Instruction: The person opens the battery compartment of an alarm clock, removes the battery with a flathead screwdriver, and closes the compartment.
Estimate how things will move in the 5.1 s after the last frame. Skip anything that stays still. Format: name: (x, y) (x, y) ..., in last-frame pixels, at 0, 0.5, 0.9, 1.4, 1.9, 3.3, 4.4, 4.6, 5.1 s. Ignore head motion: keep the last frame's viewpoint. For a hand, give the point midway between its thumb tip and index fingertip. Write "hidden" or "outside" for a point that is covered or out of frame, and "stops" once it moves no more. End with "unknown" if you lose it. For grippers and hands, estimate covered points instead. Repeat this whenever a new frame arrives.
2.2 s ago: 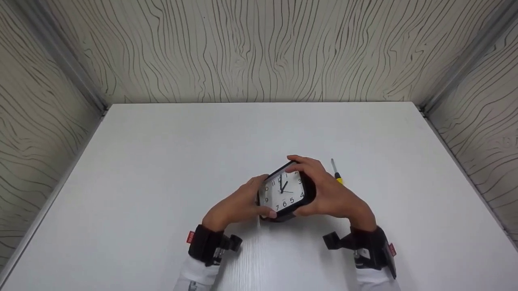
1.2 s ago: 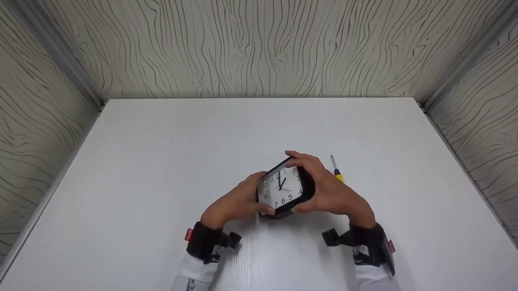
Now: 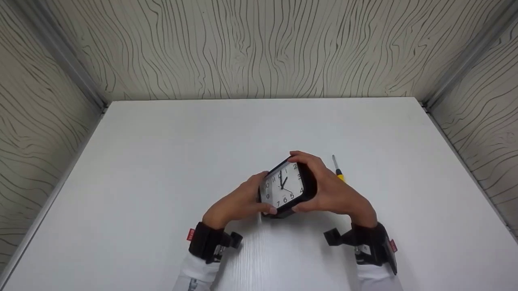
left hand: (279, 197) (280, 197) (280, 197) (280, 197) (280, 197) (292, 195) stops
right hand: (297, 192) (297, 191) (297, 191) (298, 191) (298, 191) (296, 192) (298, 187) (298, 186) (308, 185)

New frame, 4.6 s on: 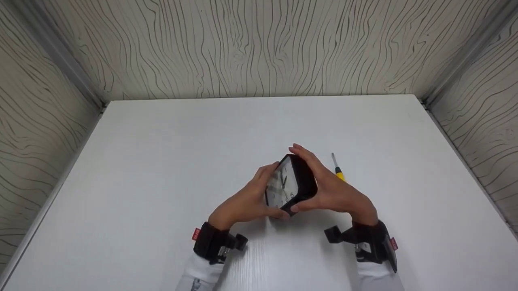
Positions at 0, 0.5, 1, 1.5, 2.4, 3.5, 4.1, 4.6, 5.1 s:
right hand: (298, 185) (308, 183) (310, 185) (310, 187) (297, 206) (297, 197) (297, 195) (297, 192) (299, 191)

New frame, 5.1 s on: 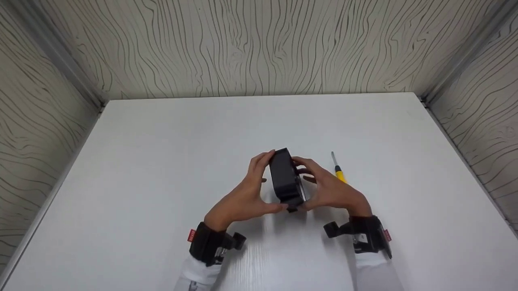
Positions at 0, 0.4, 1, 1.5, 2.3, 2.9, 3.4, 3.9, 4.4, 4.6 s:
left hand: (287, 185) (287, 183) (284, 181) (282, 182) (279, 184) (277, 183) (277, 183) stops

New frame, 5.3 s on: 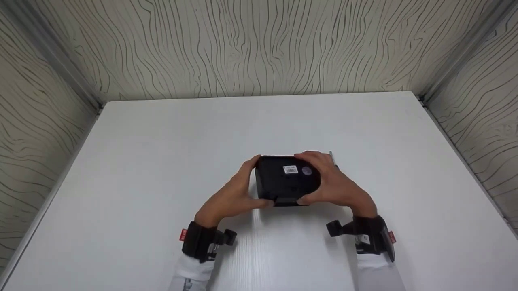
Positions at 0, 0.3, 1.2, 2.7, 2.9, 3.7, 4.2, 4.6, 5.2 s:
black square alarm clock: (288, 180) (288, 180) (287, 183) (281, 188) stops
small black battery cover: (290, 186) (290, 186) (290, 188) (283, 193) (284, 193) (284, 193) (281, 192) stops
right hand: (302, 186) (302, 186) (300, 188) (293, 195) (293, 195) (293, 197) (290, 205) (290, 202) (291, 200)

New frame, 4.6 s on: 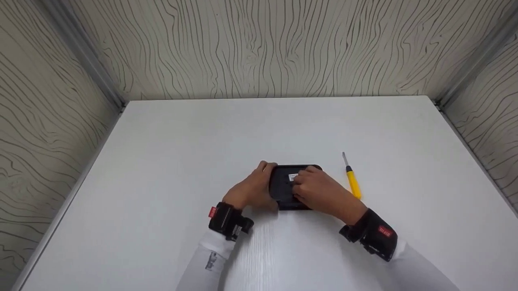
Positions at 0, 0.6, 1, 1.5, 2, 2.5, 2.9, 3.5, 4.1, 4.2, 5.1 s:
small black battery cover: (292, 190) (291, 190) (291, 189) (291, 190) (291, 190) (292, 190) (292, 189) (304, 186) (331, 182) (337, 181) (374, 184)
right hand: (301, 200) (303, 199) (302, 199) (303, 200) (304, 199) (303, 199) (303, 199) (317, 196) (343, 193) (350, 193) (386, 198)

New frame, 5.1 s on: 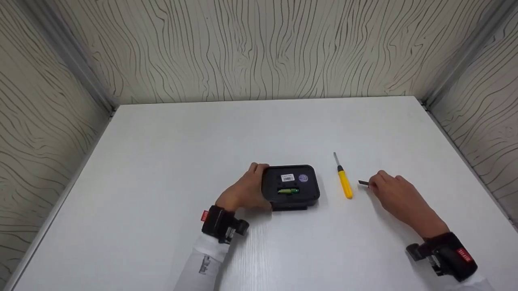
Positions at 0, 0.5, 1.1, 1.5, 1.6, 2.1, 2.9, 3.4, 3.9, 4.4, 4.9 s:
small black battery cover: (364, 183) (369, 186) (370, 187) hidden hidden hidden hidden hidden hidden (378, 187) (378, 187)
yellow-handled flathead screwdriver: (342, 175) (342, 175) (342, 175) (342, 175) (342, 175) (333, 174) (335, 170) (324, 162) (302, 172) (293, 175) (286, 177)
right hand: (377, 195) (382, 197) (381, 199) (360, 190) (356, 190) (352, 194) (356, 186) (351, 175) (334, 174) (321, 177) (303, 178)

